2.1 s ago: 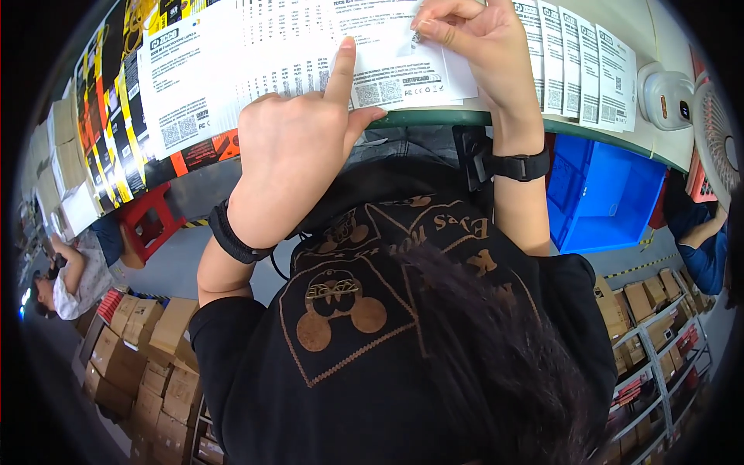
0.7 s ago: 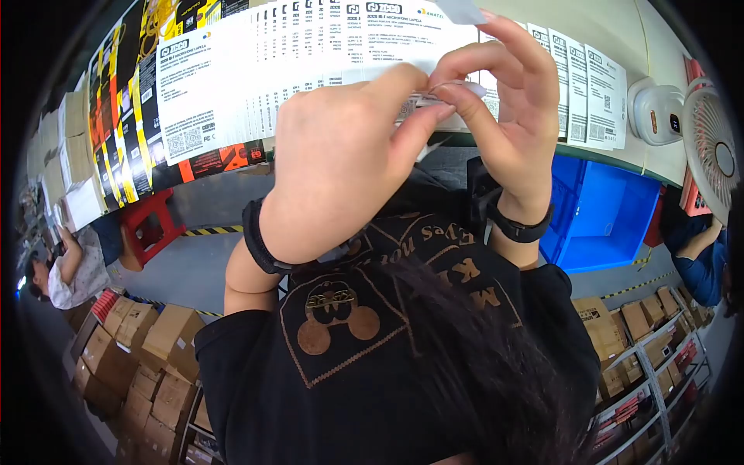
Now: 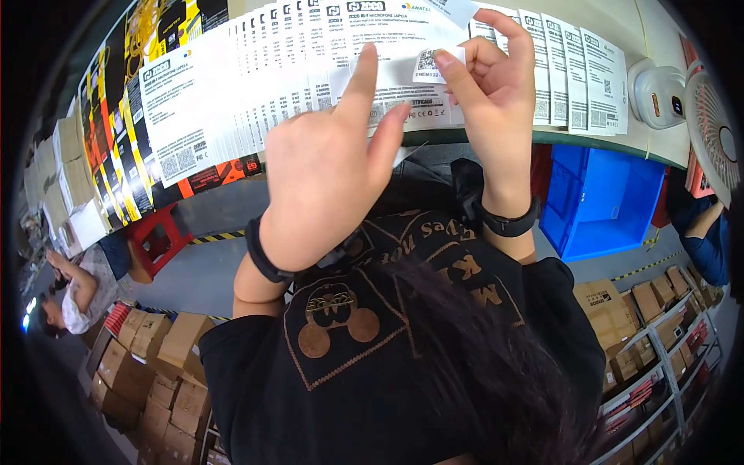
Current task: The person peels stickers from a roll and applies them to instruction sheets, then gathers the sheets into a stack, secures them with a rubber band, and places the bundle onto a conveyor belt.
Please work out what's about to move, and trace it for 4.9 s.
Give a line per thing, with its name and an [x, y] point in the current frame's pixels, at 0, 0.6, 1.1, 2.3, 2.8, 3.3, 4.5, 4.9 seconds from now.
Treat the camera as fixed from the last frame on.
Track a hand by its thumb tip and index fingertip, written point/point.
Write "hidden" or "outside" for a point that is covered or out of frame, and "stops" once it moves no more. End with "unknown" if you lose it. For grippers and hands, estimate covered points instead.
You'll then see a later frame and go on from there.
white QR code sticker: [435, 64] [420, 65] [418, 65] [407, 62] stops
white QR code sticker: [457, 10] hidden hidden hidden hidden hidden hidden [377, 55]
left hand: [404, 117]/[384, 69] [377, 149]/[368, 70] [378, 154]/[369, 75] [377, 147]/[364, 75] [377, 149]/[364, 76] [379, 143]/[367, 73] [371, 146]/[358, 74] [338, 156]/[322, 90]
right hand: [435, 49]/[464, 4] [418, 55]/[465, 10] [417, 54]/[471, 10] [389, 68]/outside [409, 65]/outside [438, 55]/outside [419, 56]/[461, 3] [382, 152]/[381, 85]

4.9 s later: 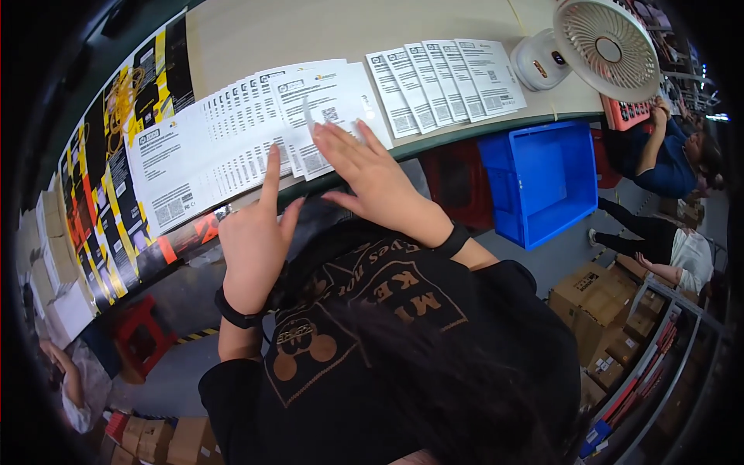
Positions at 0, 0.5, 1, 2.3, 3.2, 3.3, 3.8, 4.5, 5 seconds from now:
white printed instruction sheet: [331, 119] [366, 113] [422, 80] [420, 88] stops
white printed instruction sheet: hidden [321, 124] [321, 124] [321, 124] [321, 124] [325, 117] [368, 109] [356, 116] [356, 116]
white QR code sticker: [330, 115] [377, 94] [428, 75] [421, 88] stops
white QR code sticker: [308, 114] [433, 111] [468, 81] [333, 119] [329, 117] [332, 114] hidden hidden hidden
strip of stickers on backing paper: [223, 213] [226, 215] [223, 216] hidden hidden hidden hidden [248, 254] [213, 236]
left hand: [294, 203]/[273, 149] [294, 203]/[272, 147] [298, 202]/[275, 149] [318, 207]/[308, 152] [316, 206]/[303, 149] [312, 206]/[290, 147] [303, 203]/[283, 150] [237, 221]/[241, 192] [188, 265]/[188, 239]
right hand: [328, 192]/[315, 134] [409, 145]/[401, 118] [455, 118]/[459, 91] [346, 108]/[350, 107] [343, 104]/[361, 94] [342, 107]/[358, 91] [372, 130]/[366, 86] [273, 247]/[246, 201] [265, 221]/[248, 202]

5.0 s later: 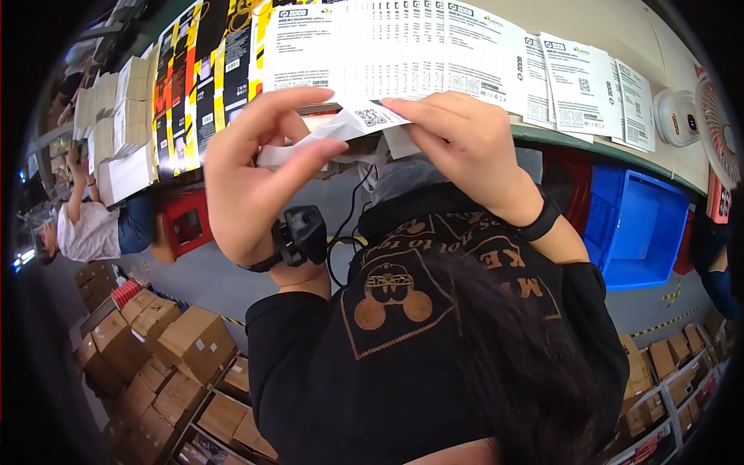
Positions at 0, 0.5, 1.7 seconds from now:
strip of stickers on backing paper: [343, 126] [321, 171] [383, 116]
white QR code sticker: [372, 116] hidden [432, 19]
left hand: [304, 141]/[319, 113] [308, 138]/[311, 95] [426, 111]/[408, 103]
right hand: [402, 137]/[393, 110] [362, 177]/[359, 152] [449, 109]/[456, 36]

